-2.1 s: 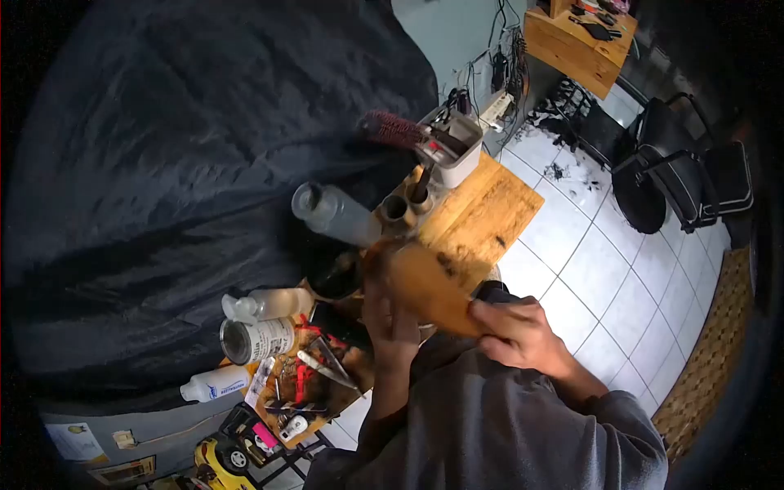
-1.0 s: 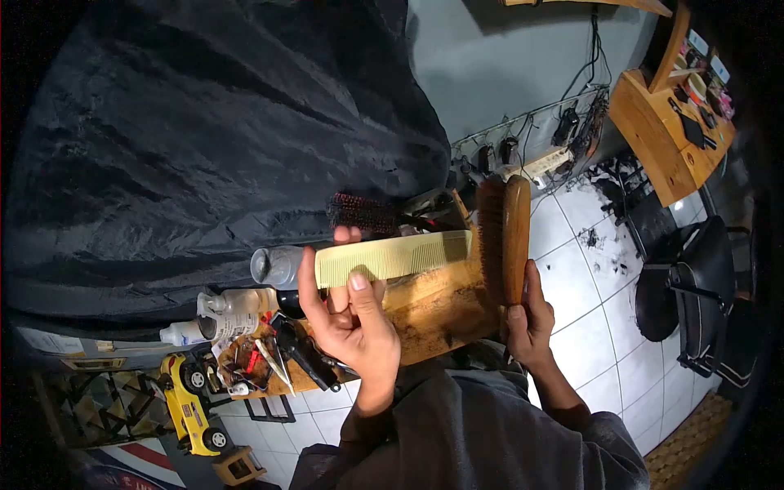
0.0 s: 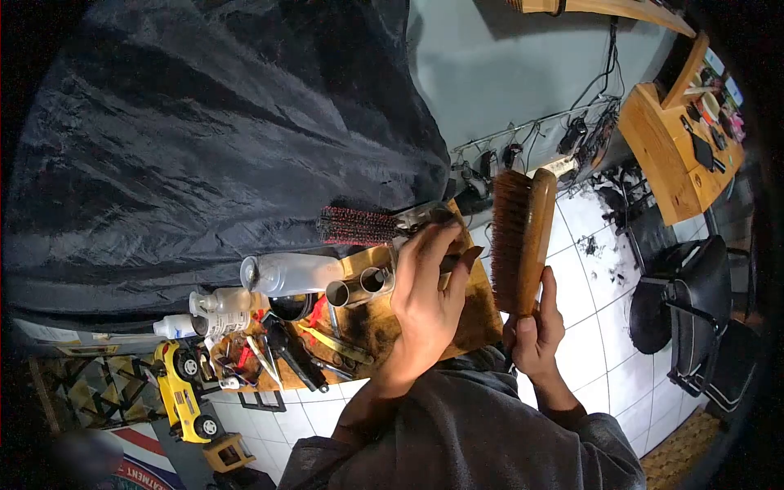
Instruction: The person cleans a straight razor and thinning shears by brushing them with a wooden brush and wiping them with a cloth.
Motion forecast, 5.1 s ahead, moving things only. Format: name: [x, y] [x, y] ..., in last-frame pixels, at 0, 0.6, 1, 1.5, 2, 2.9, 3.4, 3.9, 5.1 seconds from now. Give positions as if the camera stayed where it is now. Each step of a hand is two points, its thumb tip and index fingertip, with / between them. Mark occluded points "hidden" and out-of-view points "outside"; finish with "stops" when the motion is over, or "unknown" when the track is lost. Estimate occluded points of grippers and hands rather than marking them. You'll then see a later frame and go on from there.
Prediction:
wooden bristle brush: [528, 251] [501, 282] [431, 325] [368, 335] [381, 344] [339, 378] [306, 397] [396, 371] [311, 421]
yellow straight razor: [336, 344] [336, 344] [336, 344] [346, 342] [358, 343] [355, 335] [353, 340] [345, 360] [337, 364]
left hand: [451, 257]/[446, 224] [413, 308]/[412, 294] [348, 349]/[340, 341] [309, 351]/[306, 337] [318, 345]/[323, 330] [315, 362]/[307, 348] [313, 367]/[308, 353] [303, 373]/[299, 359] [314, 352]/[325, 357]
right hand: [517, 317]/[537, 266] [490, 357]/[522, 295] [406, 379]/[419, 350] [357, 367]/[370, 364] [362, 373]/[379, 367] [345, 413]/[353, 384] [320, 429]/[319, 401] [388, 409]/[403, 386] [325, 437]/[338, 417]

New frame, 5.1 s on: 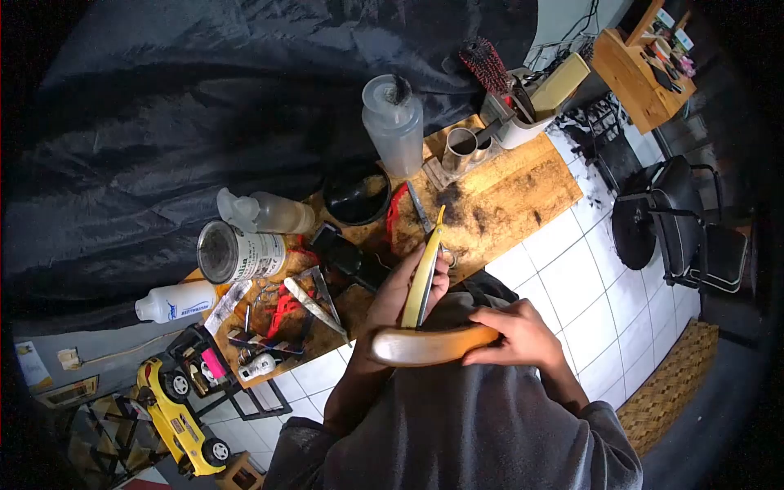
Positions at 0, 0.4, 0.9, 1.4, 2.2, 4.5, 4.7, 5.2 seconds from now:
wooden bristle brush: [436, 345] [454, 277] [470, 247] [500, 205] [470, 304] [485, 182] [495, 252] [471, 218]
yellow straight razor: [424, 273] [396, 281] [408, 284] [442, 256] [449, 244] [435, 259] [427, 258] [433, 286]
left hand: [419, 244]/[435, 246] [389, 249]/[408, 246] [401, 243]/[421, 250] [427, 217]/[450, 220] [432, 222]/[453, 224] [423, 228]/[440, 217] [414, 234]/[440, 218] [419, 250]/[436, 234]
right hand: [467, 356]/[473, 320] [472, 316]/[473, 278] [467, 285]/[492, 277] [504, 241]/[525, 226] [497, 317]/[502, 277] [502, 216]/[518, 200] [511, 280]/[510, 251] [484, 252]/[500, 227]

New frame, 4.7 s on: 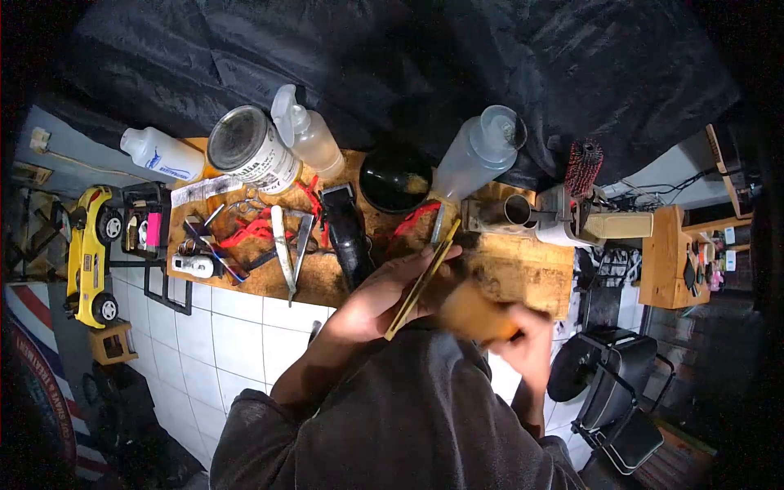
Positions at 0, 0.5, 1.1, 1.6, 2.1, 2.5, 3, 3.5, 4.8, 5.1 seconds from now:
wooden bristle brush: [478, 316] [479, 275] [453, 335] [500, 268] [513, 255] [459, 306] [422, 348] [418, 352] [470, 279] [455, 327]
yellow straight razor: [421, 282] [407, 308] [434, 289] [428, 302] [431, 297] [444, 281] [438, 275] [435, 279] [426, 294] [434, 274]
left hand: [428, 255]/[455, 256] [419, 270]/[441, 267] [437, 269]/[456, 262] [435, 269]/[452, 269] [435, 268]/[455, 263] [436, 270]/[456, 265] [435, 255]/[456, 249] [437, 250]/[459, 246] [432, 258]/[453, 267] [439, 245]/[455, 249]
right hand: [475, 348]/[489, 324] [470, 311]/[496, 299] [461, 362]/[483, 329] [489, 303]/[510, 289] [500, 288]/[524, 280] [470, 342]/[489, 312] [451, 359]/[472, 328] [446, 357]/[464, 324] [468, 313]/[492, 304] [464, 353]/[486, 321]

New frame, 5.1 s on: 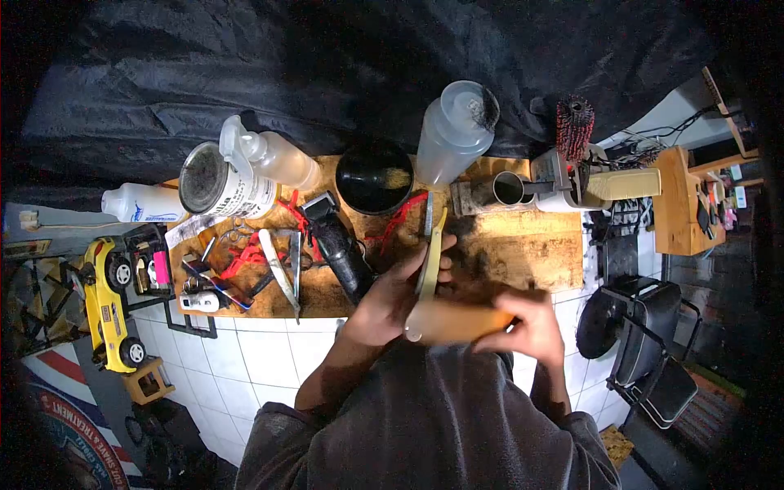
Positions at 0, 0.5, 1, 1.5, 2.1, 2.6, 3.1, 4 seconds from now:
wooden bristle brush: [461, 322] [482, 264] [480, 243] [462, 265] [473, 251] [424, 342] [436, 344] [472, 270]
yellow straight razor: [430, 272] [434, 285] [442, 289] [428, 293] [429, 288] [425, 268] [428, 274] [440, 291]
left hand: [429, 242]/[448, 239] [423, 255]/[448, 254] [435, 267]/[452, 257] [426, 256]/[447, 258] [424, 254]/[447, 255] [419, 239]/[445, 246] [426, 248]/[442, 254] [425, 264]/[445, 248]
right hand: [474, 348]/[492, 311] [488, 301]/[505, 280] [485, 280]/[506, 265] [469, 301]/[493, 284] [473, 291]/[503, 273] [453, 356]/[468, 317] [459, 354]/[475, 318] [477, 306]/[502, 282]

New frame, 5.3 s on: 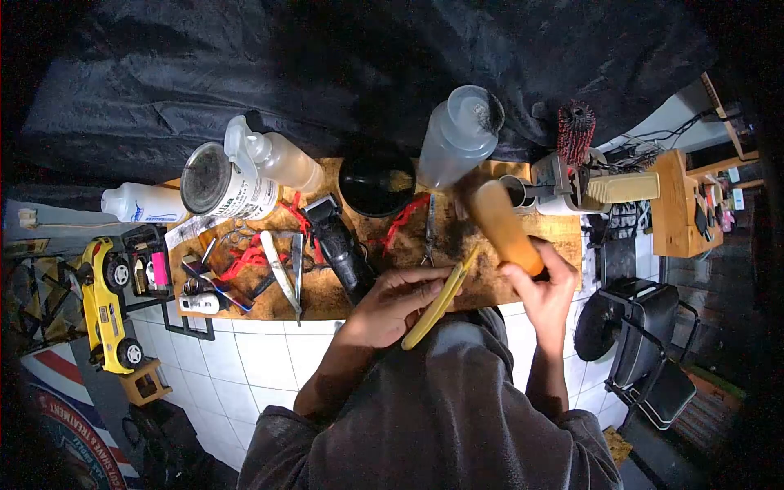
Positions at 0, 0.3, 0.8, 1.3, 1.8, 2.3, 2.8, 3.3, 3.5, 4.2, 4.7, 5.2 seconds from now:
wooden bristle brush: [506, 229] [457, 338] [489, 286] [518, 228] [509, 232] [434, 353] [475, 300] [463, 312] [418, 359] [364, 309] [391, 302] [522, 314]
yellow straight razor: [441, 300] [440, 278] [441, 294] [444, 295] [444, 290] [435, 273] [442, 294] [430, 290] [421, 287] [321, 340] [323, 314] [398, 309]
left hand: [439, 284]/[457, 272] [435, 268]/[456, 258] [440, 274]/[462, 266] [439, 276]/[462, 276] [442, 280]/[460, 270] [432, 256]/[438, 231] [446, 275]/[459, 250] [425, 283]/[445, 254] [409, 287]/[428, 273] [311, 324]/[333, 310] [297, 305]/[317, 276] [374, 315]/[379, 270]
right hand: [493, 271]/[518, 249] [475, 347]/[487, 314] [507, 302]/[518, 275] [508, 267]/[527, 248] [506, 266]/[528, 252] [464, 366]/[475, 326] [487, 327]/[508, 297] [474, 348]/[491, 314] [443, 376]/[461, 338] [363, 345]/[397, 323] [328, 361]/[358, 321] [440, 341]/[463, 320]

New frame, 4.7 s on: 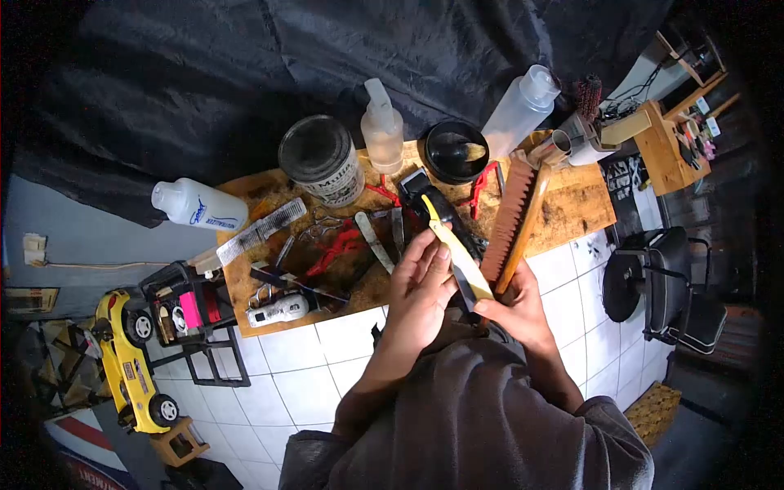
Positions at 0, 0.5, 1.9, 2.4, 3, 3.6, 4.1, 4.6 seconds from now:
wooden bristle brush: [518, 227] [599, 221] [590, 227] [598, 234] [586, 242] [602, 222] [603, 212] [583, 232]
yellow straight razor: [461, 257] [518, 238] [589, 201] [572, 211] [580, 192] [585, 196] [583, 197] [581, 191]
left hand: [440, 250]/[446, 224] [508, 242]/[495, 210] [562, 227]/[559, 219] [571, 218]/[566, 210] [570, 217]/[564, 210] [573, 224]/[573, 203] [574, 222]/[571, 206] [572, 221]/[567, 200]
right hand: [473, 304]/[487, 260] [555, 257]/[560, 241] [594, 256]/[597, 239] [602, 260]/[602, 243] [587, 263]/[594, 231] [596, 243]/[607, 214] [601, 234]/[612, 209] [589, 249]/[596, 219]

